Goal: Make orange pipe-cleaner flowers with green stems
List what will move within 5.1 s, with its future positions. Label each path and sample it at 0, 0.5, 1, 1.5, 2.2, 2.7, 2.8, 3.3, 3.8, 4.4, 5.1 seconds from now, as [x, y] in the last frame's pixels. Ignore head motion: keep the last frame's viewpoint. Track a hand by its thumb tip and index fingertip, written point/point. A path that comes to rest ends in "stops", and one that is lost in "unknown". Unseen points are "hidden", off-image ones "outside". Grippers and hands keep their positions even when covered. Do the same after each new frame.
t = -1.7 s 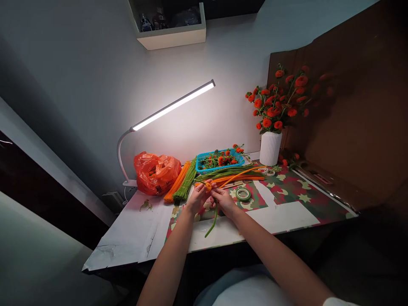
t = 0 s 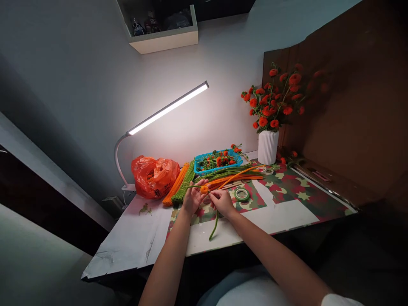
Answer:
orange pipe-cleaner flower with green stem: [205, 190] [207, 187] [211, 190] [210, 192] [211, 194] [211, 191] stops
left hand: [198, 183]/[203, 184] [206, 188]/[204, 187] [209, 189]/[208, 191] [211, 193]/[209, 195] [211, 193]/[209, 196] [212, 191]/[210, 193] [213, 191]/[210, 193] [214, 195]/[213, 192] [215, 196]/[214, 193] [214, 196]/[214, 193] [212, 192]/[211, 189]
right hand: [207, 195]/[207, 201] [211, 192]/[207, 194] [210, 192]/[206, 187] [211, 194]/[209, 195] [212, 193]/[209, 196] [213, 191]/[210, 189] [212, 192]/[210, 187] [215, 192]/[213, 189] [215, 193]/[214, 192] [215, 193]/[215, 192] [213, 191]/[212, 190]

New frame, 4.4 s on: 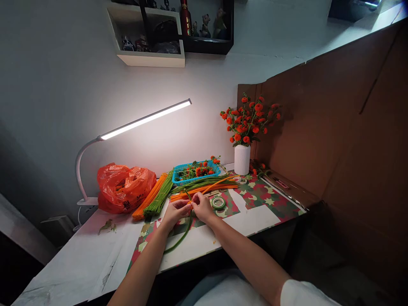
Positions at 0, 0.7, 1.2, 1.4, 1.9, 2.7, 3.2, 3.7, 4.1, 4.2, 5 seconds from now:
orange pipe-cleaner flower with green stem: [191, 203] [190, 200] [190, 202] [190, 201] [190, 202] [183, 197] stops
left hand: [192, 206]/[192, 203] [190, 202]/[189, 199] [189, 203]/[189, 200] [189, 201]/[189, 199] [189, 202]/[188, 200] [181, 196]/[177, 192] [178, 196]/[179, 193] [180, 196]/[181, 197] [181, 196]/[182, 200] [182, 196]/[182, 200] [178, 193]/[179, 196]
right hand: [193, 203]/[193, 202] [191, 200]/[190, 200] [191, 202]/[189, 203] [191, 200]/[189, 200] [191, 201]/[189, 203] [183, 201]/[185, 205] [185, 201]/[186, 205] [190, 199]/[187, 202] [188, 201]/[188, 206] [189, 201]/[188, 206] [190, 198]/[189, 202]

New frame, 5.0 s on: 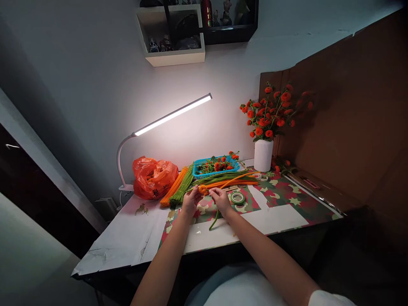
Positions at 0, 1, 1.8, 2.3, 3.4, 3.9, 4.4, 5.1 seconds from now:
left hand: [199, 185]/[199, 188] [206, 192]/[206, 193] [207, 191]/[205, 191] [208, 192]/[206, 193] [213, 196]/[209, 196] [209, 191]/[209, 196] unknown

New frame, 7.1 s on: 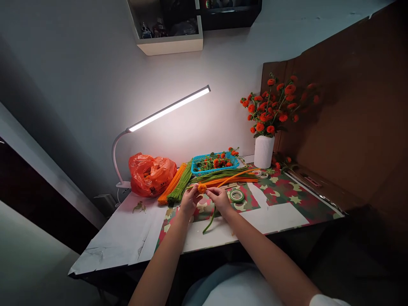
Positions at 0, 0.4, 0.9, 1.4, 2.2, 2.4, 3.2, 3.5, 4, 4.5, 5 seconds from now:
orange pipe-cleaner flower with green stem: [202, 189] [209, 178] [212, 201] [212, 191] [213, 192] [214, 192] [215, 192] [215, 192] [214, 192] [214, 192] [212, 189]
left hand: [198, 184]/[198, 186] [196, 184]/[202, 186] [209, 202]/[215, 199] [213, 196]/[209, 192] [213, 192]/[213, 192] [213, 191]/[212, 190] [216, 192]/[216, 192] [216, 192]/[216, 192] [216, 192]/[215, 194] [215, 193]/[212, 190] [212, 188]/[210, 189]
right hand: [205, 190]/[204, 192] [216, 179]/[211, 176] [218, 193]/[210, 194] [213, 193]/[214, 190] [214, 192]/[214, 190] [215, 191]/[215, 189] [215, 190]/[216, 189] [215, 190]/[216, 189] [214, 191]/[216, 190] [213, 191]/[215, 191] [212, 194]/[213, 191]

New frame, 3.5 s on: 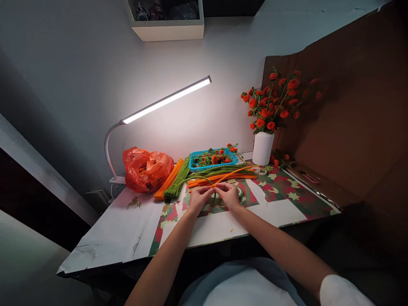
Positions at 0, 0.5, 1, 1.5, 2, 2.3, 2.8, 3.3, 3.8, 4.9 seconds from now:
orange pipe-cleaner flower with green stem: [214, 189] [212, 189] [212, 189] [210, 185] [208, 185] [205, 184] [210, 185] [212, 188] [212, 206] [213, 210]
left hand: [215, 189]/[214, 189] [215, 189]/[213, 190] [213, 189]/[210, 187] [211, 185]/[209, 186] [205, 182]/[204, 186] [202, 181]/[202, 184] [207, 183]/[207, 182] [208, 186]/[209, 187] [213, 204]/[208, 205] [213, 202]/[214, 205]
right hand: [213, 187]/[214, 185] [213, 188]/[214, 186] [212, 188]/[213, 187] [210, 191]/[211, 187] [215, 184]/[215, 190] [218, 181]/[217, 185] [213, 187]/[212, 188] [217, 187]/[216, 188] [215, 203]/[215, 204] [214, 199]/[213, 196]

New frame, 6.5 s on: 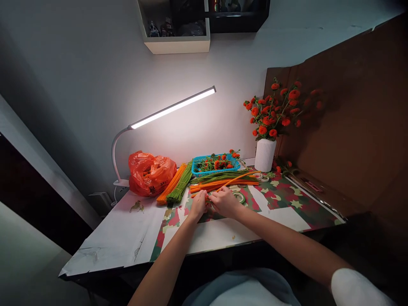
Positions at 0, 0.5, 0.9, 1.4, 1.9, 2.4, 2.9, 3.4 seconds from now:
orange pipe-cleaner flower with green stem: [208, 198] [206, 197] [207, 199] [208, 191] [210, 192] [209, 191] [211, 190] [215, 191]
left hand: [208, 192]/[207, 197] [205, 192]/[205, 198] [205, 193]/[206, 196] [209, 190]/[207, 195] [209, 189]/[208, 195] [211, 190]/[211, 190] [211, 192]/[213, 186] [210, 190]/[212, 184]
right hand: [213, 202]/[211, 201] [212, 202]/[210, 199] [206, 199]/[209, 205] [211, 191]/[213, 198] [210, 191]/[213, 197] [210, 191]/[212, 198] [212, 192]/[215, 194] [215, 191]/[218, 196]

